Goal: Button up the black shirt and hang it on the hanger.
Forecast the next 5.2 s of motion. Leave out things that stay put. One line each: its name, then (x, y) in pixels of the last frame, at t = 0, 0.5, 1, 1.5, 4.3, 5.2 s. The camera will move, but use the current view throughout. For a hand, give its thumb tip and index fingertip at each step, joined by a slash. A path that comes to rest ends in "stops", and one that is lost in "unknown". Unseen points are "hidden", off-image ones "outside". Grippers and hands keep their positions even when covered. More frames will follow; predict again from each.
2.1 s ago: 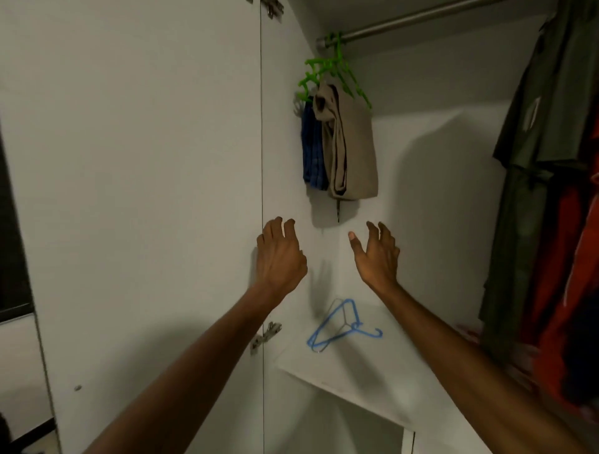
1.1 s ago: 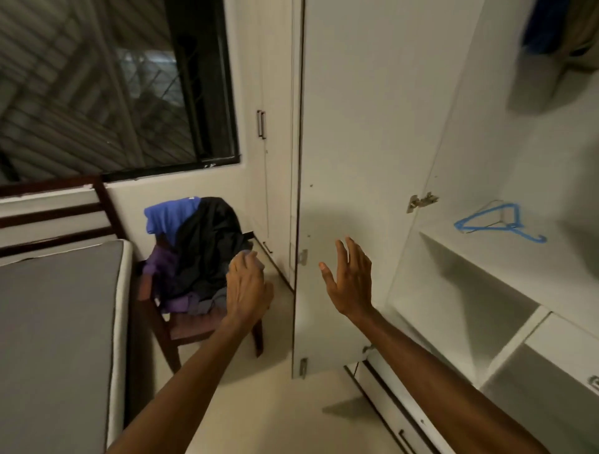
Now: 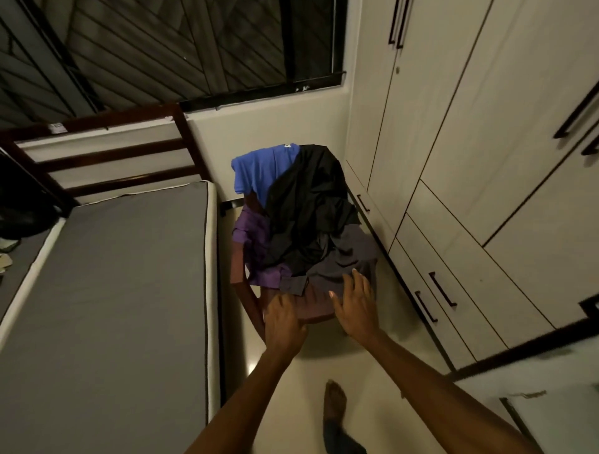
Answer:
black shirt: (309, 208) (309, 208) (308, 205) (316, 207) outside outside
left hand: (300, 324)/(291, 304) (286, 237)/(281, 226) (288, 179)/(283, 171) (301, 171)/(298, 173) outside unknown
right hand: (330, 289)/(344, 278) (306, 223)/(317, 215) (312, 171)/(324, 161) (325, 160)/(326, 165) outside unknown

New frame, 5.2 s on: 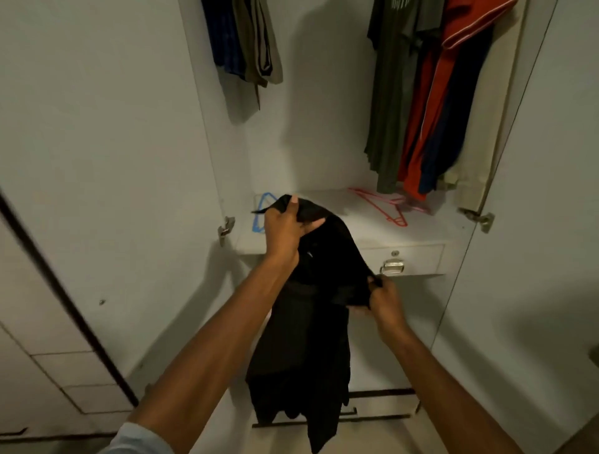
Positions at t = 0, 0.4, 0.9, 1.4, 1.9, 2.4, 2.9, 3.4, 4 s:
black shirt: (309, 318) (341, 293) (352, 270) (345, 252) (335, 256) (338, 263) (335, 261) (335, 265) (332, 259)
left hand: (297, 200)/(306, 206) (286, 228)/(300, 241) (292, 217)/(293, 231) (291, 198)/(293, 206) (294, 211)/(292, 200) (282, 213)/(286, 208) (316, 224)/(305, 227) (298, 223)/(302, 215) (288, 200)/(292, 201)
right hand: (369, 276)/(361, 273) (384, 200)/(376, 200) (377, 189)/(374, 184) (372, 190)/(374, 193) (362, 186)/(364, 188) (382, 205)/(378, 200) (382, 199)/(372, 194) (371, 220)/(374, 218) (378, 208)/(376, 196)

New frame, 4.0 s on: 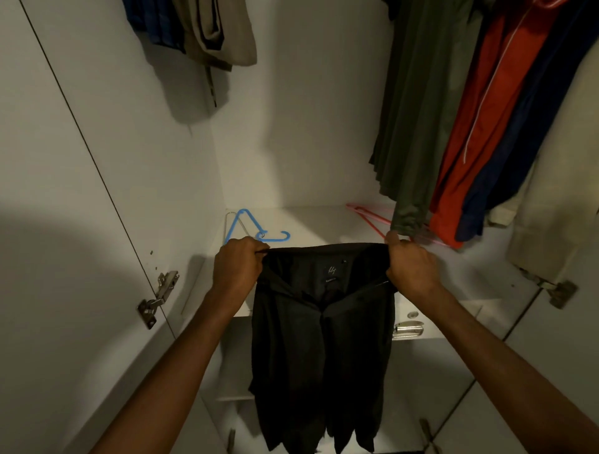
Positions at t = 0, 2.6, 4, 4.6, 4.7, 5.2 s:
black shirt: (323, 346) (328, 294) (318, 279) (320, 289) stops
red plastic hanger: (373, 220) (361, 223) (293, 213) (318, 225) stops
left hand: (258, 248)/(264, 248) (286, 226)/(280, 234) (262, 208)/(264, 220) (267, 216)/(267, 214) (269, 218)/(269, 217) (266, 212)/(263, 212)
right hand: (393, 261)/(390, 243) (377, 230)/(370, 224) (322, 206)/(313, 206) (346, 225)/(339, 229) (346, 227)/(341, 231) (349, 230)/(344, 236)

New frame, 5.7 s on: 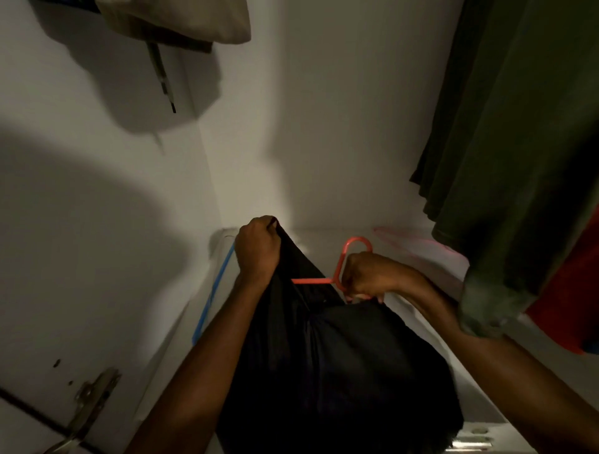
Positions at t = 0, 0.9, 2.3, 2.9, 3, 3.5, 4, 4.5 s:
black shirt: (332, 370) (345, 402) (337, 408) (339, 404) (337, 404) (340, 407) (331, 411) (331, 414)
red plastic hanger: (335, 276) (306, 286) (335, 307) (342, 304) (336, 299) (322, 305) stops
left hand: (266, 226)/(273, 237) (338, 368)/(323, 373) (277, 286)/(275, 293) (310, 277)/(309, 283) (312, 275)/(310, 280) (302, 324)/(277, 292) (312, 334)/(313, 335) (312, 330)/(317, 335)
right hand: (359, 292)/(358, 298) (335, 288)/(321, 286) (396, 316)/(409, 315) (360, 291)/(357, 286) (354, 281)/(352, 277) (342, 317)/(349, 286) (313, 324)/(332, 341) (338, 333)/(334, 340)

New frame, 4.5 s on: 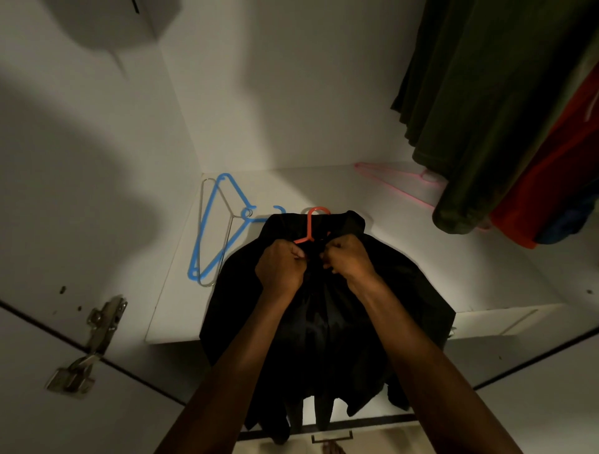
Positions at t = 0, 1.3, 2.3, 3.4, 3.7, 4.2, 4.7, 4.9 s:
left hand: (303, 257)/(308, 260) (307, 255)/(306, 249) (301, 258)/(304, 252) (305, 257)/(302, 252) (299, 257)/(298, 252) (294, 262)/(293, 254) (292, 262)/(290, 256) (295, 262)/(287, 251)
right hand: (326, 258)/(323, 263) (314, 254)/(315, 256) (307, 257)/(310, 258) (305, 258)/(306, 257) (307, 255)/(307, 256) (304, 261)/(302, 262) (301, 263)/(299, 261) (305, 261)/(304, 259)

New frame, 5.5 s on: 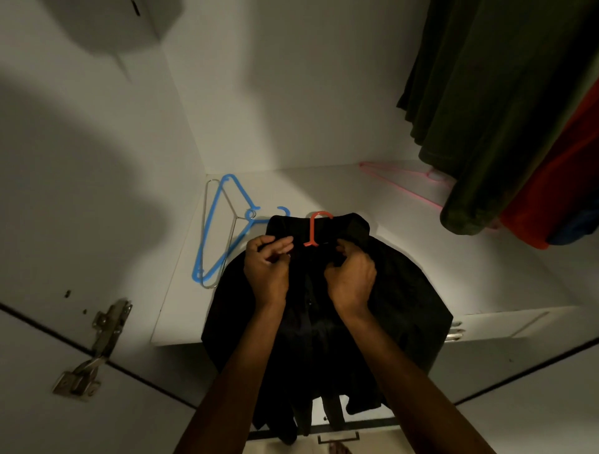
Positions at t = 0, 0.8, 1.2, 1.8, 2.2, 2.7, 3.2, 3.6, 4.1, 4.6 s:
left hand: (287, 256)/(274, 242) (307, 231)/(304, 232) (303, 230)/(293, 226) (303, 246)/(309, 240) (305, 242)/(307, 238) (310, 241)/(307, 235) (302, 240)/(305, 234) (298, 240)/(300, 232) (303, 240)/(291, 235) (300, 243)/(299, 241)
right hand: (337, 262)/(336, 246) (326, 241)/(342, 232) (321, 240)/(330, 239) (318, 245)/(326, 235) (317, 246)/(323, 235) (314, 243)/(318, 239) (314, 245)/(317, 237) (310, 243)/(316, 237) (316, 243)/(327, 230) (316, 247)/(330, 229)

